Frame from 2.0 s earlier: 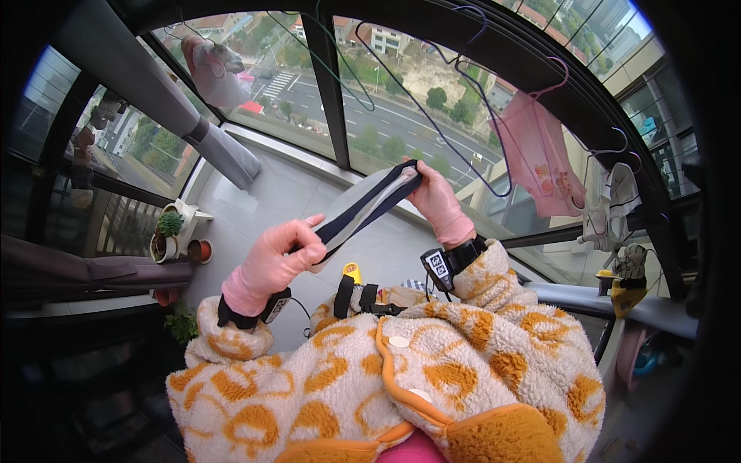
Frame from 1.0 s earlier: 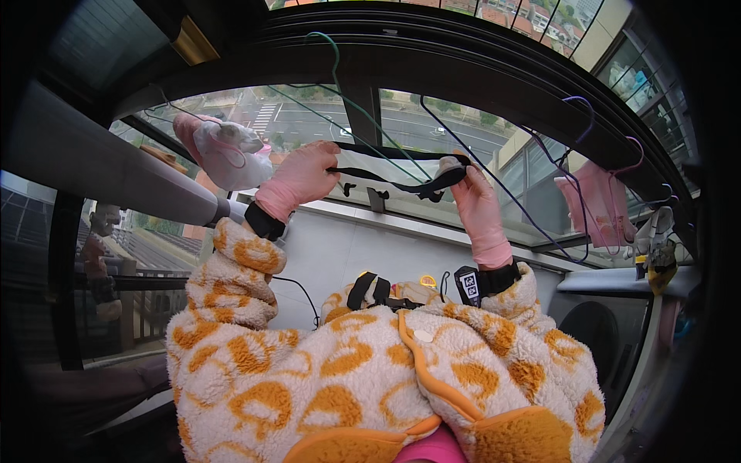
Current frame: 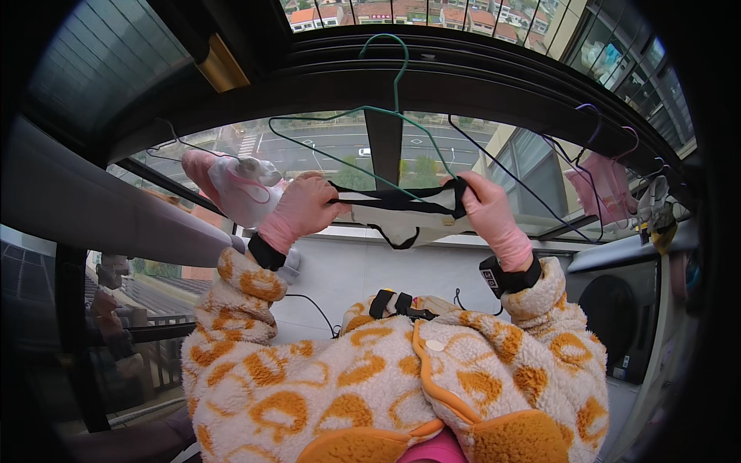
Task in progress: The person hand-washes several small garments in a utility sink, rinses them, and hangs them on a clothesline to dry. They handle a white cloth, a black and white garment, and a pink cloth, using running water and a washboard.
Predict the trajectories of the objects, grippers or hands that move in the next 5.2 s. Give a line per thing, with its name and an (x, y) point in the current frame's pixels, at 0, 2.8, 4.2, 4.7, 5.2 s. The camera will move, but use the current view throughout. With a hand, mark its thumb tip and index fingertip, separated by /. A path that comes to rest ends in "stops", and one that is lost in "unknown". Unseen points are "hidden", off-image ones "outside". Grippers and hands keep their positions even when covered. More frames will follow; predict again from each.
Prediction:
white underwear with black trim: (399, 212) (560, 97) hidden hidden hidden
green wire hanger: (373, 137) (473, 2) hidden hidden hidden
right hand: (460, 189)/(452, 179) (647, 76)/(640, 80) unknown

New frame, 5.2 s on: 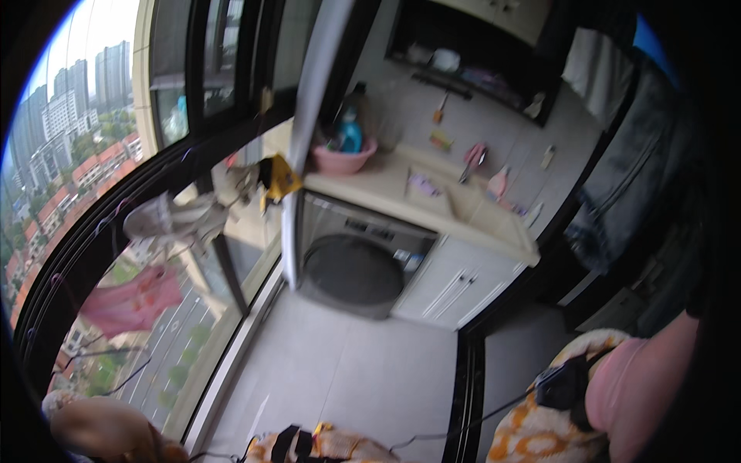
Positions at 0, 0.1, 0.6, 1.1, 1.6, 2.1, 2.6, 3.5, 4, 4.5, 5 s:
small lilac-pink garment: (425, 185) (425, 185) (425, 185) (425, 185) (425, 185) (425, 198) (461, 189) (469, 195) (468, 202) (468, 193) (471, 200)
left hand: (133, 462)/(93, 351) (177, 361)/(186, 221) (409, 156)/(425, 129) (424, 126)/(430, 105) (427, 198)/(418, 185) (426, 201)/(418, 200) (461, 192)/(459, 194) (458, 185)/(465, 186) (460, 197)/(461, 206) (458, 191)/(464, 196) (466, 194)/(466, 197)
right hand: (581, 459)/(627, 378) (593, 339)/(594, 245) (519, 201)/(515, 166) (536, 177)/(540, 157) (484, 203)/(479, 201) (459, 195)/(458, 193) (465, 194)/(462, 191) (476, 202)/(470, 200) (470, 194)/(465, 198) (464, 196)/(465, 190) (473, 198)/(466, 198)

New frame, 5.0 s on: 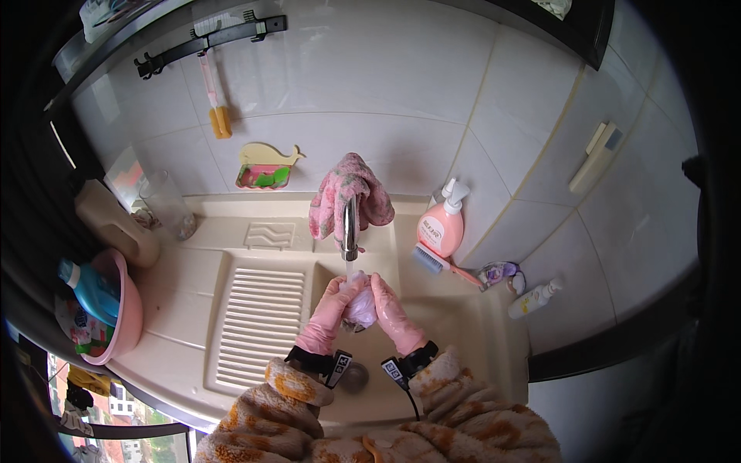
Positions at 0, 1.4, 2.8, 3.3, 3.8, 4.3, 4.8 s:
small lilac-pink garment: (360, 302) (337, 288) (338, 295) (346, 299) (433, 258) (443, 252) (439, 249)
left hand: (350, 280)/(356, 279) (313, 274)/(327, 262) (332, 263)/(346, 257) (354, 266)/(361, 266) (418, 240)/(428, 210) (426, 221)/(437, 195) (421, 221)/(431, 195)
right hand: (371, 276)/(356, 277) (356, 302)/(357, 298) (522, 245)/(501, 242) (480, 260)/(466, 251) (464, 215)/(450, 190) (465, 217)/(448, 193) (462, 216)/(447, 195)

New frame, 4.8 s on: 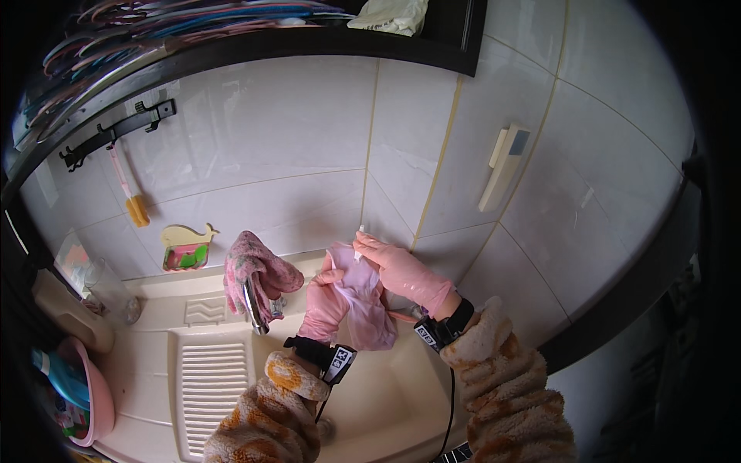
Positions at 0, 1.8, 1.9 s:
small lilac-pink garment: (362, 297) (319, 391) (316, 393)
left hand: (337, 276)/(343, 247) (312, 372)/(328, 367) (317, 372)/(330, 366)
right hand: (376, 262)/(356, 245) (296, 380)/(308, 381) (297, 387)/(309, 388)

